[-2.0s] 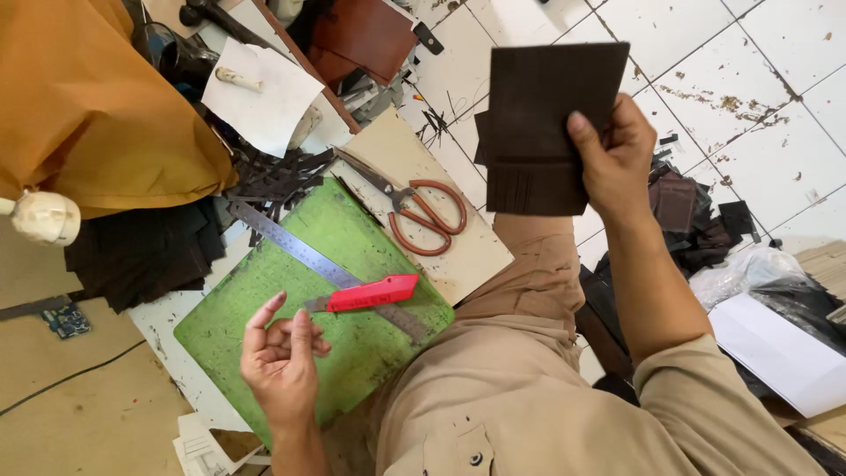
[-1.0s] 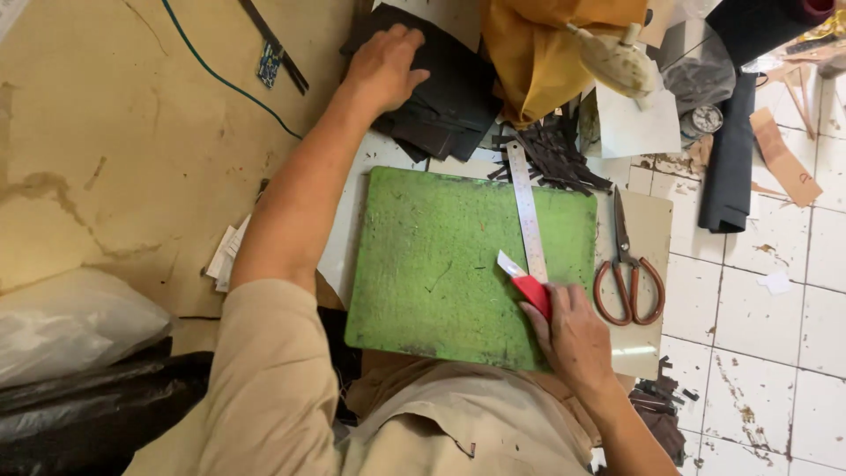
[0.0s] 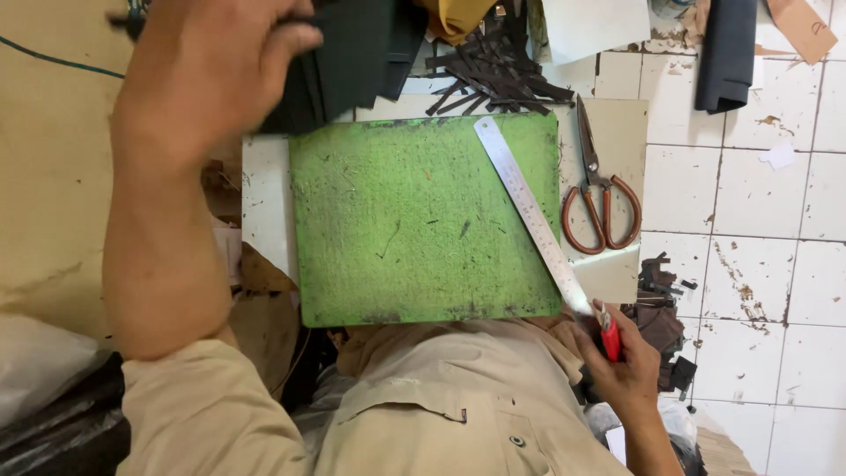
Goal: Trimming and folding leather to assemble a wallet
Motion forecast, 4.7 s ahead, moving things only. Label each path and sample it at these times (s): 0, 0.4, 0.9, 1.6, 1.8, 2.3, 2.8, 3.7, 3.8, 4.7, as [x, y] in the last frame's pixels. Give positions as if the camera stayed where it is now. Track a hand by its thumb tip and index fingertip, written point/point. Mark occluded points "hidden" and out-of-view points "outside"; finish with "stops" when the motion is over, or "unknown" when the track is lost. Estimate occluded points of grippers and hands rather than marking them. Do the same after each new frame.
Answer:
black leather wallet with card slots: [324, 66] [442, 253] [436, 227] [425, 223] stops
steel ruler: [534, 218] [529, 218] [545, 221] [503, 220] [499, 220] stops
red utility knife: [608, 333] [574, 334] [576, 341] [538, 345] [531, 346] [527, 340] [526, 339] [520, 335] stops
left hand: [303, 33]/[301, 14] [443, 216]/[442, 215] [432, 187]/[427, 188] [488, 223]/[479, 177] [489, 222]/[480, 176] [491, 220]/[482, 176] stops
right hand: [578, 334]/[602, 304] [554, 342]/[572, 299] [560, 345]/[576, 299] [528, 346]/[538, 299] [522, 348]/[535, 297] [526, 350]/[533, 295] [523, 339]/[528, 296] stops

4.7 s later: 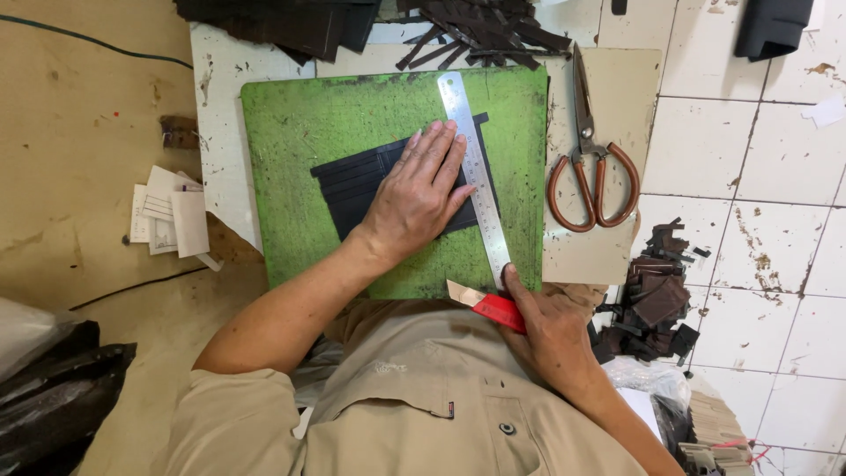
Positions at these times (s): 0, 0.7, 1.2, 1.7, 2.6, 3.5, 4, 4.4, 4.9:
black leather wallet with card slots: [400, 182] [395, 185] [384, 181] [377, 179] [383, 184] [380, 180] [383, 185] [380, 184] [393, 193]
steel ruler: [476, 182] [480, 205] [478, 209] [476, 208] [479, 208] [473, 194] [478, 204] stops
red utility knife: [496, 308] [532, 295] [500, 183] [482, 165] [521, 216] [500, 247] [512, 204] [478, 161] [521, 268]
left hand: [477, 182]/[464, 137] [485, 221]/[459, 143] [480, 224]/[460, 147] [472, 216]/[460, 146] [481, 218]/[459, 143] [476, 219]/[458, 145] [480, 219]/[460, 143] [474, 212]/[461, 144] [490, 142]/[481, 106]
right hand: [502, 315]/[505, 267] [527, 308]/[538, 262] [498, 216]/[514, 157] [482, 199]/[486, 137] [523, 261]/[533, 199] [498, 285]/[496, 230] [511, 242]/[515, 178] [483, 198]/[483, 138] [490, 287]/[520, 264]

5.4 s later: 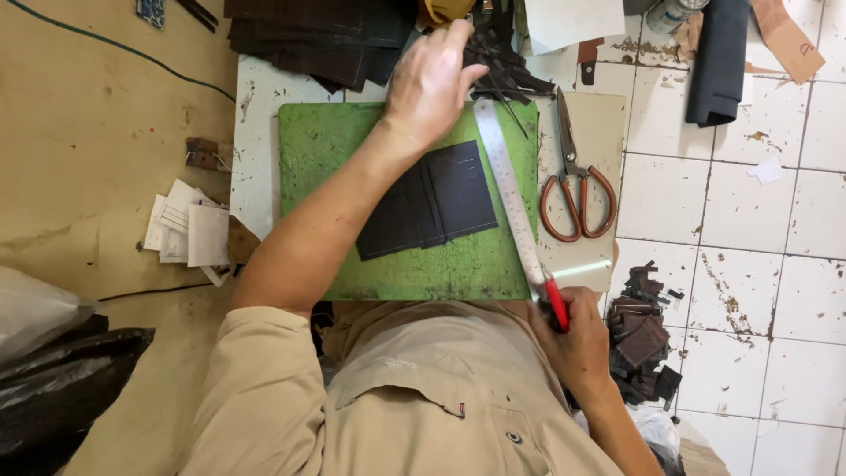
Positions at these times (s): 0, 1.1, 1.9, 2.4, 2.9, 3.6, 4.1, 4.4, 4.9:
black leather wallet with card slots: [423, 201] [427, 181] [421, 175] [420, 174] [419, 171] [418, 173] [418, 172] [418, 172] [425, 179]
steel ruler: [510, 198] [530, 172] stops
red utility knife: [555, 301] [522, 273] [475, 257] [475, 256] [470, 252] [482, 249] stops
left hand: [476, 65]/[465, 28] [442, 154]/[418, 128] [451, 170]/[420, 138] stops
right hand: [532, 307]/[556, 295] [510, 298]/[529, 249] [484, 296]/[477, 248] [484, 297]/[476, 248] [480, 305]/[471, 244] [488, 287]/[482, 239] [490, 293]/[486, 242] [491, 296]/[485, 239] [502, 295]/[491, 241]

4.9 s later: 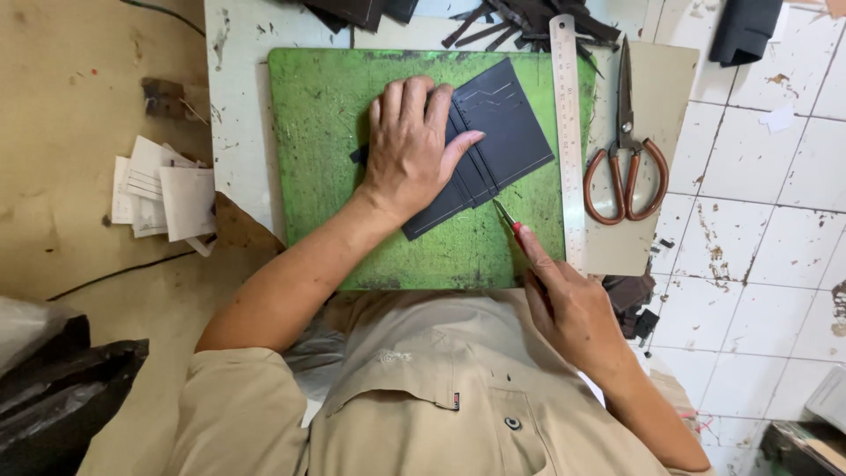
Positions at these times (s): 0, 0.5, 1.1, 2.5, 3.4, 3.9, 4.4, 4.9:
black leather wallet with card slots: [456, 149] [481, 165] [519, 211] [489, 190] [478, 186] stops
steel ruler: [570, 145] [570, 145] [570, 145] [570, 145] [564, 154] [556, 169] [516, 180] [515, 178]
red utility knife: [520, 233] [621, 220] [637, 219] [581, 130] [607, 265] [591, 304] [543, 310] [541, 313]
left hand: [481, 129]/[446, 90] [488, 148]/[453, 128] [482, 227]/[481, 198] [519, 206]/[519, 153] [511, 213]/[510, 146] [516, 216]/[511, 135] [518, 217]/[509, 120] [514, 216]/[506, 122]
right hand: [532, 281]/[527, 225] [561, 238]/[593, 228] [583, 213]/[624, 213] [537, 170]/[561, 143] [561, 276]/[598, 262] [548, 299]/[585, 267] [535, 308]/[547, 277] [537, 306]/[544, 273]

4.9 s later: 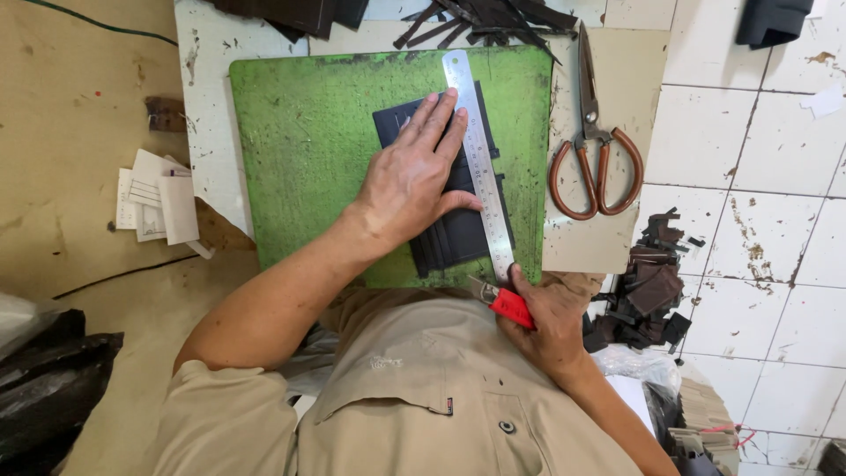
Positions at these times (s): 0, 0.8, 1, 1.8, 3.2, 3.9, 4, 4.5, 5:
steel ruler: [480, 169] [479, 165] [480, 165] [479, 167] [479, 186] [475, 188] [474, 189] [474, 185] [473, 182]
red utility knife: [509, 305] [500, 301] [498, 301] [497, 302] [544, 232] [487, 124] [485, 125] [481, 128] [493, 184]
left hand: [480, 207]/[463, 113] [477, 200]/[459, 107] [478, 202]/[459, 107] [476, 203]/[459, 109] [488, 218]/[459, 110] [477, 225]/[455, 116] stops
right hand: [508, 299]/[509, 264] [504, 306]/[514, 262] [501, 306]/[517, 260] [503, 311]/[515, 263] [530, 264]/[558, 209] [484, 161]/[491, 101] [485, 158]/[491, 99] [483, 176]/[484, 112] [494, 226]/[493, 169]

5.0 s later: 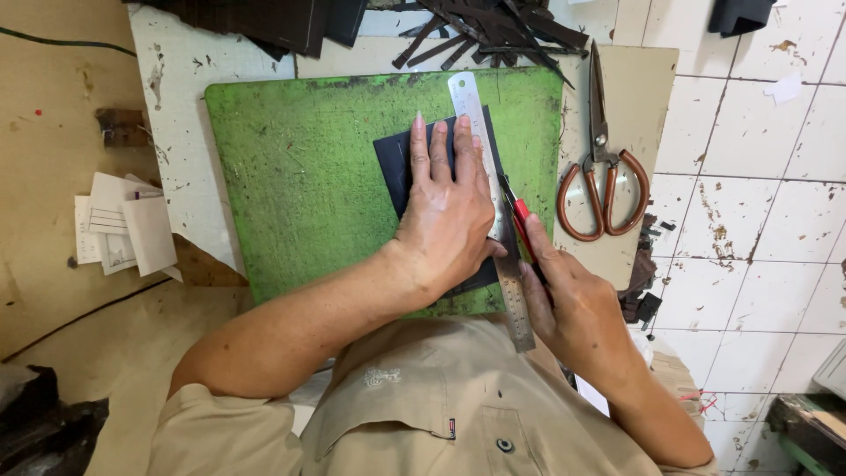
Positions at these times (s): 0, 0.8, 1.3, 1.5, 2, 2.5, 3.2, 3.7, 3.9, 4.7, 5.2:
red utility knife: [524, 225] [523, 168] [510, 166] [518, 209] [524, 231] [536, 264] [531, 260] [543, 306] [548, 321] [532, 263] [531, 260]
left hand: [495, 254]/[473, 145] [497, 256]/[476, 147] [495, 255]/[473, 147] [493, 252]/[472, 146] [494, 249]/[473, 145] [495, 250]/[472, 142] [497, 239]/[475, 140] [498, 236]/[474, 135] [499, 237]/[473, 136] [494, 250]/[471, 142] [495, 249]/[471, 142]
right hand: [526, 268]/[524, 209] [525, 212]/[531, 149] [517, 215]/[513, 154] [518, 252]/[517, 191] [527, 268]/[526, 212] [529, 293]/[536, 249] [533, 298]/[541, 249] [545, 354]/[555, 303] [548, 366]/[559, 320] [525, 294]/[531, 251] [526, 294]/[528, 247]

